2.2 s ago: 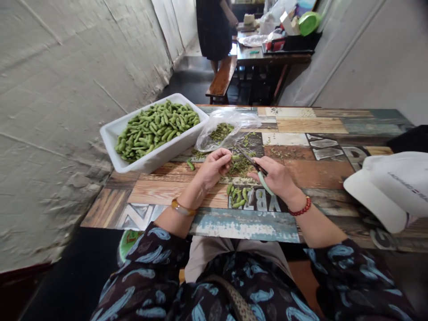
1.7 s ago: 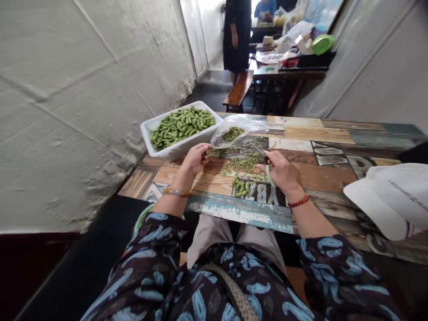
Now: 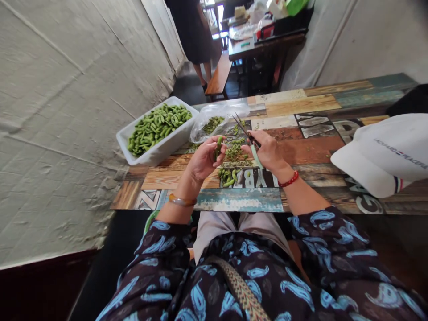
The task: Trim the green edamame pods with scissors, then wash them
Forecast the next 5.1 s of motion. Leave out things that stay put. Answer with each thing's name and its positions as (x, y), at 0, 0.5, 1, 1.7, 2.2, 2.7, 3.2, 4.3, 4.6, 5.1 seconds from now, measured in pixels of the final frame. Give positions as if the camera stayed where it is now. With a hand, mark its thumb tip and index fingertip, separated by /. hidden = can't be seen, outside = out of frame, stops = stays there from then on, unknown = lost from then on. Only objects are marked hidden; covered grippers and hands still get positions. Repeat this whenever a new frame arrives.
scissors with mint-green handles: (251, 141) (251, 142) (251, 142) (251, 142) (244, 148) (240, 151) (241, 152) (240, 150) (242, 151) (248, 146)
handful of green edamame pods: (218, 148) (205, 170) (217, 169) (214, 145) (219, 141) (218, 144) (219, 144) (218, 142) (216, 140) (217, 149)
left hand: (221, 145)/(224, 141) (210, 166)/(213, 164) (220, 173)/(218, 172) (224, 148)/(221, 147) (227, 142)/(226, 143) (231, 147)/(230, 145) (231, 147)/(229, 148) (227, 143)/(224, 147) (225, 141)/(222, 144) (225, 142)/(225, 149)
right hand: (241, 147)/(243, 135) (242, 146)/(244, 134) (241, 147)/(243, 135) (240, 147)/(242, 134) (237, 157)/(235, 142) (234, 162)/(232, 145) (234, 160)/(233, 147) (233, 160)/(233, 146) (235, 158)/(234, 146) (240, 152)/(242, 141)

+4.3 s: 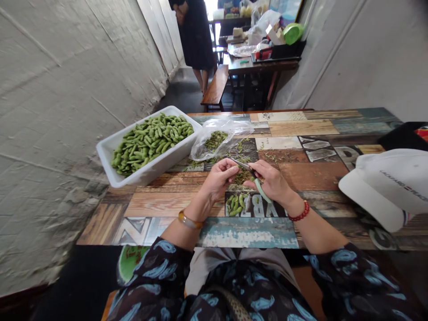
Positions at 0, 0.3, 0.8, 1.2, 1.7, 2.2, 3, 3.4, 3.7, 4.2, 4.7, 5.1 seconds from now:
scissors with mint-green handles: (253, 174) (254, 174) (260, 169) (262, 168) (263, 167) (254, 175) (254, 177) (259, 169) (254, 173) (252, 174) stops
left hand: (242, 168)/(235, 169) (240, 165)/(233, 166) (239, 167)/(236, 173) (241, 202)/(247, 203) (243, 175)/(238, 175) (240, 169)/(238, 170) (242, 171)/(240, 173) (238, 166)/(232, 165) (237, 166)/(230, 164) (242, 169)/(238, 166) (244, 170)/(239, 170) (245, 171)/(237, 171)
right hand: (244, 185)/(244, 169) (246, 182)/(245, 168) (251, 175)/(253, 162) (252, 172)/(254, 160) (252, 173)/(254, 158) (246, 187)/(244, 168) (247, 186)/(245, 173) (251, 176)/(251, 163) (246, 183)/(246, 166) (244, 185)/(243, 167) stops

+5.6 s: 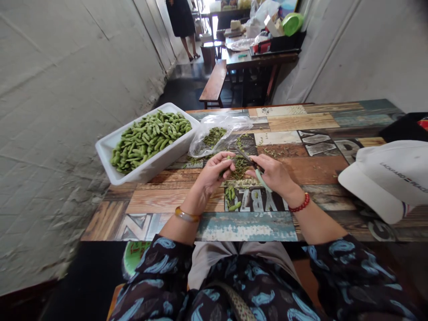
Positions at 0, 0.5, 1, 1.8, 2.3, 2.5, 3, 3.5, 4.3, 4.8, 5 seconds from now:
handful of green edamame pods: (228, 161) (206, 151) hidden hidden hidden hidden hidden hidden hidden hidden hidden
handful of green edamame pods: (231, 197) (231, 197) (231, 197) (234, 200) (233, 169) (235, 161) (230, 161) (230, 167) (230, 163) stops
left hand: (234, 160)/(232, 159) (212, 144)/(211, 154) (154, 119)/(153, 112) (231, 196)/(237, 194) (239, 168)/(238, 168) (241, 163)/(240, 158) (238, 163)/(230, 162) (243, 167)/(239, 170) (239, 165)/(237, 166) (231, 159)/(230, 158) (234, 161)/(234, 160)
right hand: (247, 173)/(246, 160) (249, 170)/(249, 159) (249, 171)/(250, 160) (250, 170)/(250, 159) (250, 168)/(251, 157) (251, 168)/(252, 156) (246, 174)/(245, 160) (243, 181)/(240, 164) (244, 176)/(243, 165) (243, 176)/(244, 160) (242, 179)/(241, 162)

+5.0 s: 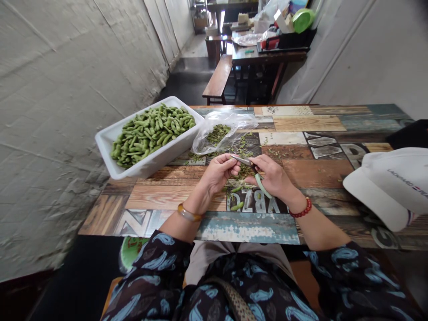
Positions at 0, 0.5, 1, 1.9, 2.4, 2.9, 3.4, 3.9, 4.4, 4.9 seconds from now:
scissors with mint-green handles: (254, 168) (255, 169) (261, 166) (260, 167) (254, 170) (255, 172) (255, 168) (254, 170) (254, 170) (263, 165)
handful of green edamame pods: (233, 162) (235, 163) (236, 167) (236, 164) (235, 163) (233, 163) (230, 160) (232, 162) (232, 162) (240, 181)
left hand: (240, 160)/(239, 159) (241, 161)/(239, 164) (241, 165)/(237, 172) (240, 160)/(237, 165) (244, 166)/(242, 166) (243, 165)/(236, 168) (239, 161)/(233, 161) (243, 164)/(235, 164) (242, 164)/(235, 163) (250, 191)/(244, 191)
right hand: (246, 179)/(245, 162) (247, 178)/(247, 163) (251, 172)/(252, 158) (250, 174)/(251, 157) (246, 182)/(244, 165) (248, 179)/(245, 166) (247, 179)/(247, 162) (246, 182)/(246, 163) (247, 179)/(246, 166) (252, 171)/(254, 158)

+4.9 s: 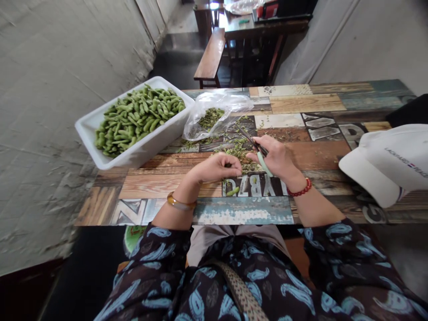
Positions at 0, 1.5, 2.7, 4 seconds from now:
scissors with mint-green handles: (257, 149) (250, 154) (254, 149) (249, 154)
handful of green edamame pods: (233, 167) (223, 151) (224, 144) (228, 148)
left hand: (244, 176)/(238, 176) (239, 152)/(238, 155) (230, 143)/(223, 146) (237, 147)/(231, 150)
right hand: (246, 156)/(248, 142) (242, 169)/(239, 149) (244, 158)/(245, 143) (241, 164)/(239, 148)

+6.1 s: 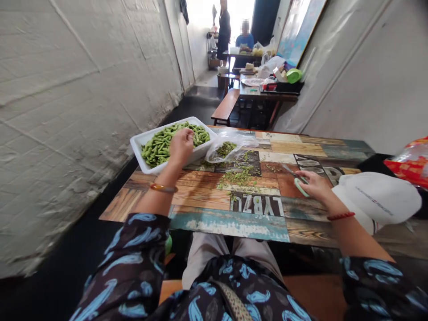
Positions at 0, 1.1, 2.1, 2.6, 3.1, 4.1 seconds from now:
scissors with mint-green handles: (298, 179) (314, 174) stops
clear plastic bag with scraps: (228, 146) (235, 147) (276, 126) (281, 145) stops
pile of green pod trimmings: (237, 177) (237, 177) (237, 177) (237, 177) (248, 168) (243, 171)
left hand: (192, 134)/(194, 135) (226, 162)/(225, 167) (247, 130)/(251, 132) (208, 171)/(206, 164) (242, 172)/(238, 160) (226, 216)/(223, 189)
right hand: (297, 180)/(295, 174) (272, 153)/(272, 144) (308, 115)/(300, 116) (295, 175)/(290, 169) (256, 171)/(261, 160) (255, 218)/(249, 197)

